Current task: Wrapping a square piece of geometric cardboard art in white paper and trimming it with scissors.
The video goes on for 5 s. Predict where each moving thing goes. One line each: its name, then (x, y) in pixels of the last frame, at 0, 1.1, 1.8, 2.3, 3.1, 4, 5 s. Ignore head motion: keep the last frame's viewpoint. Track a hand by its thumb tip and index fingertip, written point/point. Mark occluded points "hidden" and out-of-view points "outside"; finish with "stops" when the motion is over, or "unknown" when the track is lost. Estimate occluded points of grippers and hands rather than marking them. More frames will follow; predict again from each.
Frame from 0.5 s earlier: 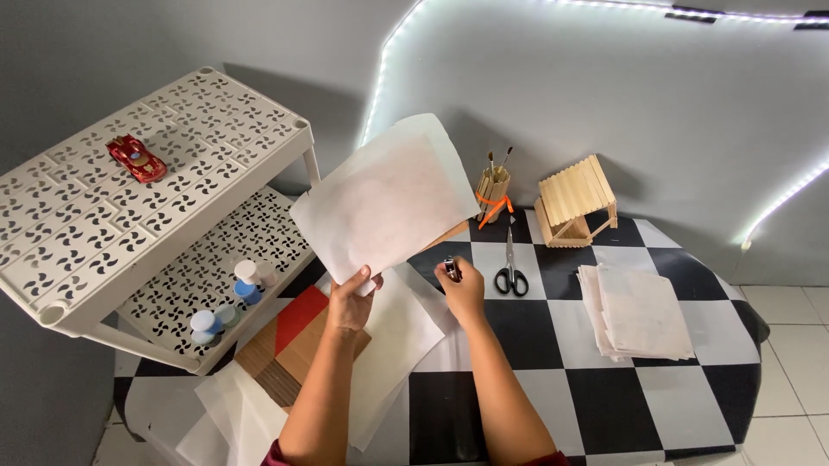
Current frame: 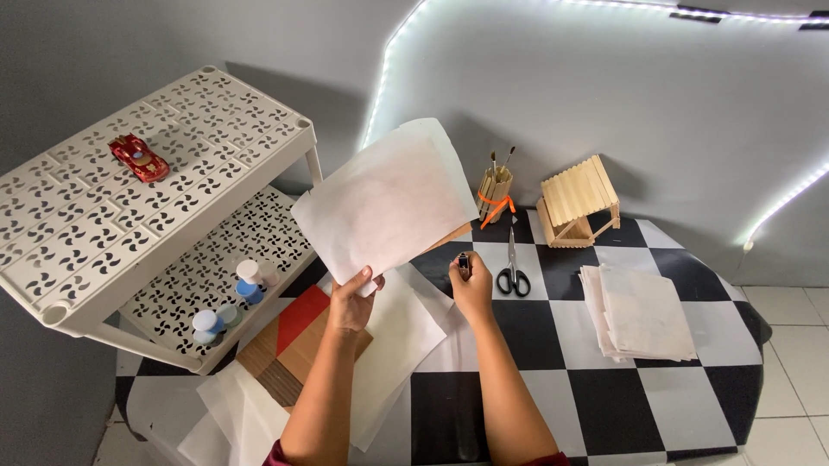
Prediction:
white paper sheet with geometric cardboard square: (385, 205) (389, 211) (403, 227) (470, 234) (428, 289) (416, 286) (432, 286)
left hand: (370, 266)/(361, 257) (376, 271)/(365, 259) (380, 273)/(370, 262) (320, 253)/(357, 249) (338, 242)/(363, 257) (334, 252)/(365, 278) (358, 245)/(391, 280)
right hand: (454, 267)/(453, 267) (466, 267)/(464, 259) (476, 270)/(525, 241) (494, 268)/(509, 266) (454, 280)/(464, 269) (380, 303)/(391, 256) (391, 290)/(410, 248)

